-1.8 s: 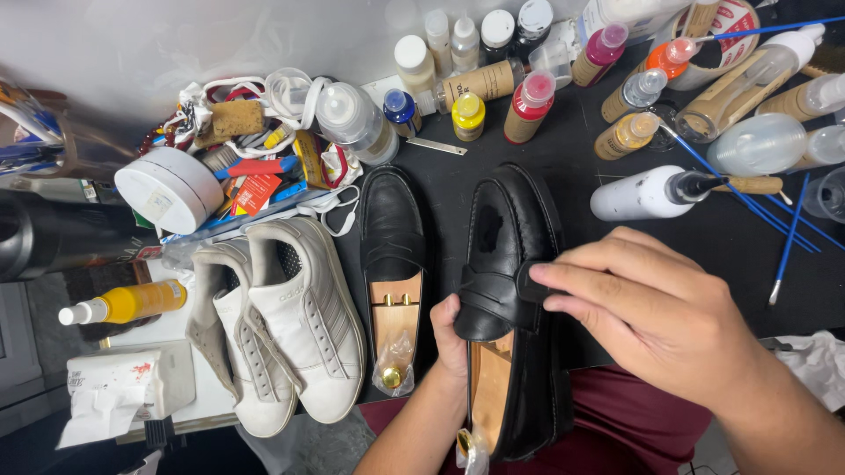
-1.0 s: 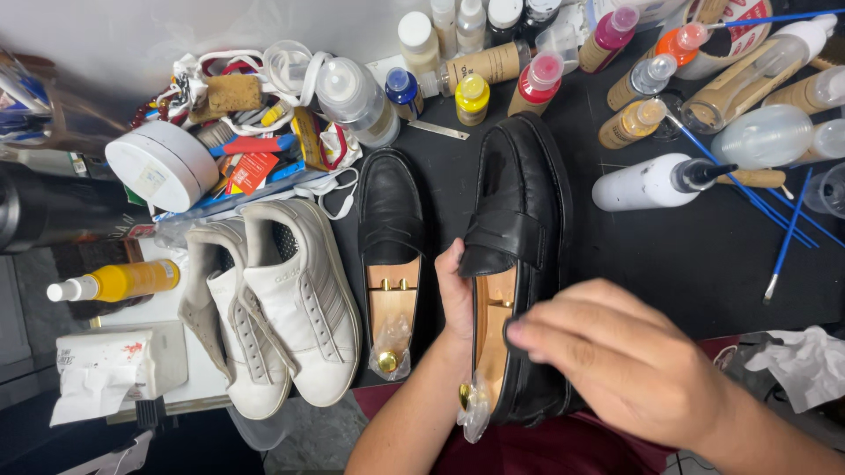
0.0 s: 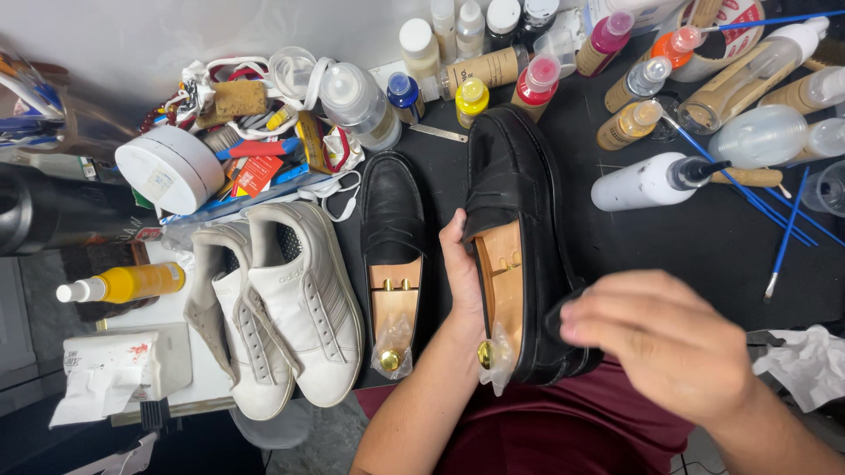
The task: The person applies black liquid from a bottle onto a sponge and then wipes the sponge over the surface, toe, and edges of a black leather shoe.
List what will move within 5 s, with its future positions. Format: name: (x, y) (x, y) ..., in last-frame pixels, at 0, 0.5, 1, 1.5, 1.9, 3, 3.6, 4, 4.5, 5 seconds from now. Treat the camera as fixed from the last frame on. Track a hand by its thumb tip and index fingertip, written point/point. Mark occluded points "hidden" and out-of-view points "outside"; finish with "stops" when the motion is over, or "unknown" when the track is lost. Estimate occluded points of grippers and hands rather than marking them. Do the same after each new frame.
black leather loafer with shoe tree: (518, 245) (512, 237) (502, 238) (525, 300) (528, 310) (525, 310) (510, 302) stops
black sponge applicator: (562, 321) (565, 323) (544, 371) (558, 243) (561, 223) (561, 212) (561, 252) (522, 270) (520, 281) (523, 274)
left hand: (455, 211)/(521, 213) (447, 203)/(514, 203) (448, 217)/(517, 215) (525, 316)/(499, 233) (548, 330)/(499, 237) (547, 329)/(491, 238) (526, 320)/(480, 233) (536, 321)/(490, 234) (545, 327)/(496, 232) (539, 321)/(489, 228)
right hand: (578, 356)/(562, 326) (588, 327)/(582, 317) (569, 367)/(573, 346) (578, 257)/(599, 225) (566, 253)/(561, 214) (568, 224)/(584, 197) (567, 256)/(583, 231) (537, 277)/(541, 251) (539, 286)/(543, 257) (542, 283)/(545, 258)

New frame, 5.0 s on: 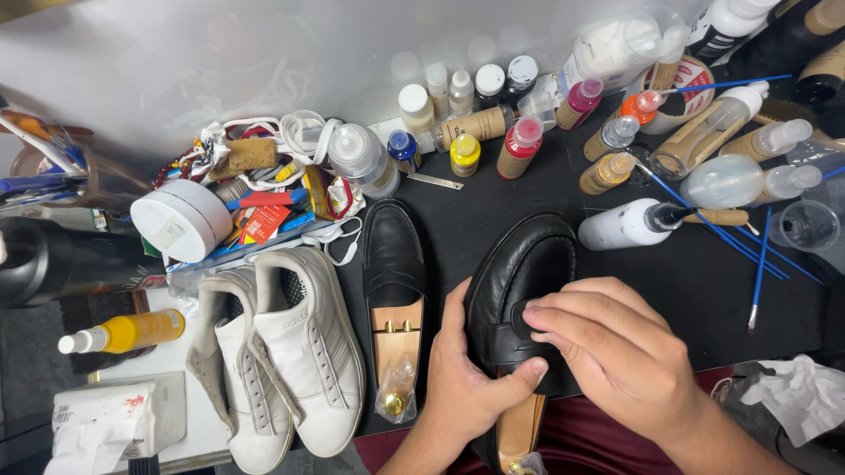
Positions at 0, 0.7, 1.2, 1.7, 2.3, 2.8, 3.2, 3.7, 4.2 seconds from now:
black leather loafer with shoe tree: (518, 346) (520, 348) (518, 347) (519, 344) (521, 343) (516, 347) (528, 363) (498, 328) (498, 273)
black sponge applicator: (524, 321) (569, 252) (522, 291) (572, 300) (573, 281) (577, 321) (593, 258) (550, 387) (556, 391)
left hand: (541, 365)/(489, 278) (543, 370)/(487, 278) (550, 369)/(494, 278) (527, 367)/(485, 280) (531, 368)/(489, 285) (483, 349)/(506, 284) (484, 360)/(520, 294) (442, 304)/(496, 292) (436, 266)/(495, 249)
right hand: (542, 329)/(543, 306) (576, 261)/(596, 241) (525, 289)/(534, 266) (569, 303)/(592, 283) (571, 283)/(595, 267) (575, 326)/(597, 303) (582, 269)/(604, 239) (542, 389)/(560, 362) (570, 404)/(566, 383)

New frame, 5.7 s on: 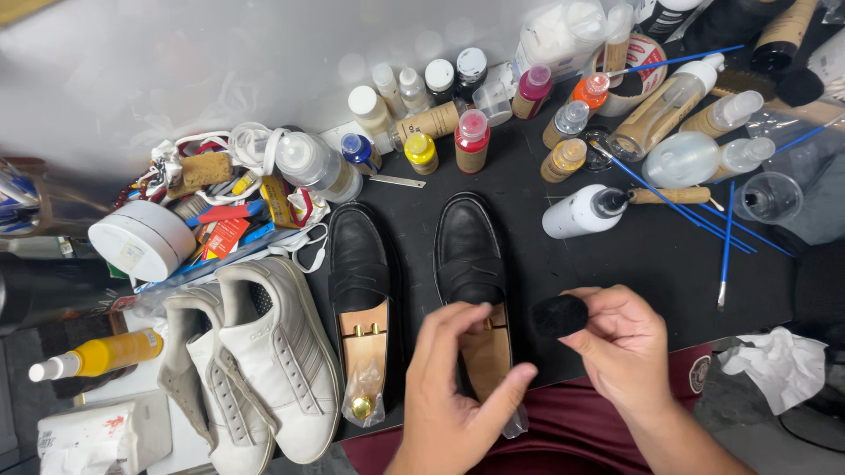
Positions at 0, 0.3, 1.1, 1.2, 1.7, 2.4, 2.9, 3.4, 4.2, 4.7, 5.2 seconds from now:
black leather loafer with shoe tree: (477, 293) (477, 293) (477, 293) (477, 293) (477, 293) (477, 293) (477, 293) (477, 293) (477, 293) (477, 293) (468, 321)
black sponge applicator: (560, 315) (513, 315) (502, 303) (498, 304) (494, 300) (493, 298) (491, 297) (473, 300) (451, 298) (484, 313) (578, 287)
white squeeze bottle with black nozzle: (582, 212) (582, 212) (612, 244) (600, 248) (620, 236) (623, 235) (626, 234) (615, 232) (621, 217) stops
left hand: (521, 370)/(478, 310) (512, 332)/(503, 310) (489, 314)/(485, 300) (486, 313)/(481, 303) (480, 313)/(477, 307) (480, 309)/(479, 304) (479, 308)/(477, 300) (464, 310)/(460, 300) (454, 314)/(448, 298) (484, 331)/(475, 315) (477, 329)/(520, 298)
right hand: (567, 332)/(579, 312) (557, 315)/(579, 290) (614, 252)/(602, 230) (613, 249)/(588, 235) (613, 250)/(583, 245) (616, 260)/(587, 247) (620, 264)/(590, 249) (610, 242)/(586, 236) (600, 251)/(651, 199) (498, 332)/(491, 308) (574, 299)/(576, 286)

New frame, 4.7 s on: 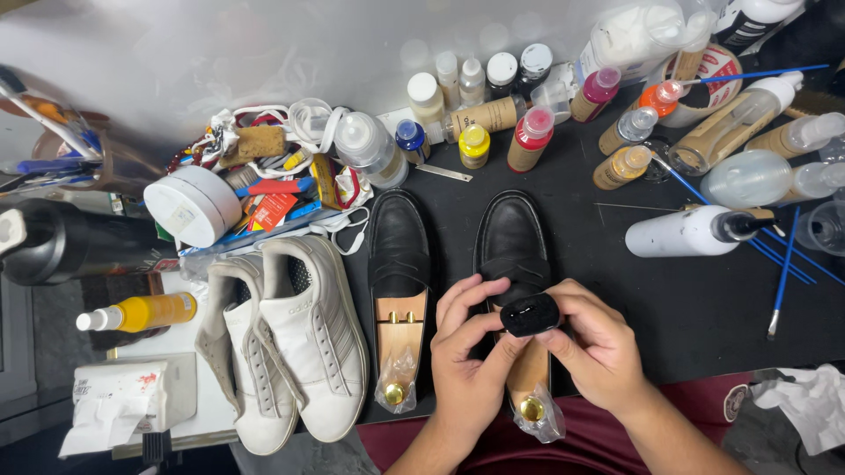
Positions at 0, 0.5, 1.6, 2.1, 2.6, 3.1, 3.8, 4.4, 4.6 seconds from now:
black leather loafer with shoe tree: (518, 290) (527, 322) (564, 330) (570, 329) (568, 343) (603, 353) (537, 333) (517, 338) (519, 337)
black sponge applicator: (529, 314) (627, 299) (681, 302) (650, 289) (670, 298) (677, 301) (604, 278) (545, 263) (539, 272)
left hand: (530, 332)/(522, 314) (518, 329)/(566, 304) (565, 341)/(494, 307) (595, 365)/(502, 302) (586, 309)/(594, 227) (553, 324)/(556, 241) (497, 295)/(480, 222) (489, 284)/(484, 218) (491, 283)/(486, 217)
right hand: (541, 335)/(535, 310) (622, 311)/(625, 298) (671, 313)/(686, 297) (652, 300)/(659, 284) (664, 309)/(669, 290) (681, 316)/(676, 298) (626, 288)/(617, 264) (557, 265)/(554, 243) (550, 283)/(548, 263)

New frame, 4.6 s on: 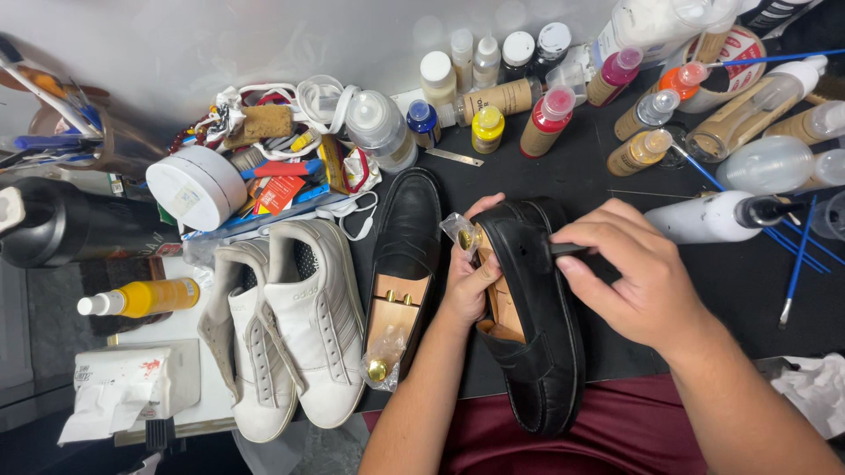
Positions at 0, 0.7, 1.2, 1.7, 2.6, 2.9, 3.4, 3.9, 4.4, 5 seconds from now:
black leather loafer with shoe tree: (533, 314) (538, 316) (535, 313) (520, 298) (537, 319) (528, 316) (526, 315) (529, 321) stops
black sponge applicator: (552, 251) (599, 351) (608, 417) (572, 425) (541, 233) (541, 316) (519, 298) (545, 312) (529, 299) (536, 305)
left hand: (500, 263)/(495, 197) (503, 265)/(495, 198) (503, 256)/(493, 193) (492, 249)/(480, 180) (499, 263)/(492, 194) (496, 256)/(490, 191) (497, 257)/(495, 196) (500, 258)/(498, 197) (496, 258)/(493, 197) (486, 253)/(492, 197)
right hand: (562, 263)/(562, 242) (597, 357)/(597, 335) (612, 418)/(617, 401) (583, 436)/(594, 429) (548, 253)/(553, 226) (544, 333)/(542, 305) (534, 312)/(526, 286) (554, 319)/(554, 297) (534, 312)/(537, 292) (561, 320)/(536, 305)

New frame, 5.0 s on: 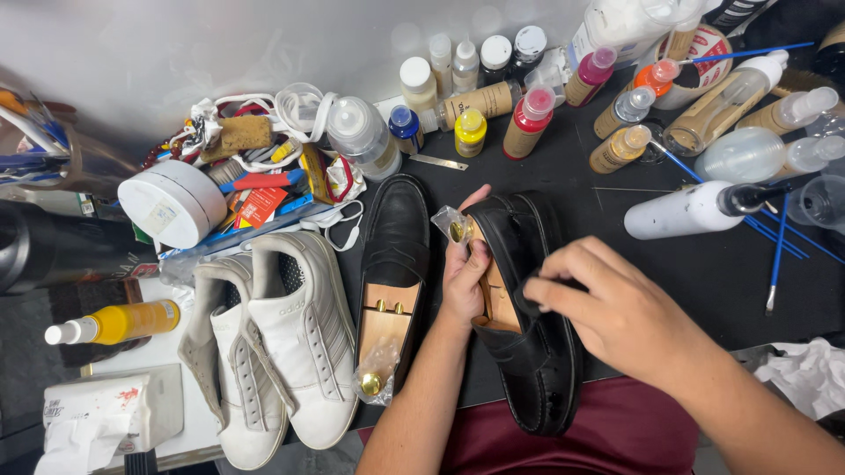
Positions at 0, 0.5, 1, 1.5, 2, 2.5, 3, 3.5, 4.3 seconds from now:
black leather loafer with shoe tree: (528, 314) (526, 310) (529, 310) (527, 305) (529, 306) (521, 290) (517, 275) (515, 274) (524, 303)
black sponge applicator: (535, 293) (534, 335) (543, 306) (555, 318) (570, 364) (601, 353) (608, 346) (610, 352) (498, 205)
left hand: (481, 244)/(483, 189) (486, 244)/(480, 188) (486, 242)/(476, 186) (486, 241)/(468, 187) (483, 241)/(465, 190) (463, 275)/(424, 217) (452, 267)/(415, 213) (454, 258)/(417, 208) (467, 247)/(453, 188)
right hand: (560, 308)/(535, 293) (555, 334)/(533, 318) (567, 309)/(544, 296) (561, 333)/(569, 311) (573, 377)/(583, 354) (603, 358)/(619, 344) (603, 349)/(619, 335) (605, 352)/(620, 339) (499, 211)/(503, 192)

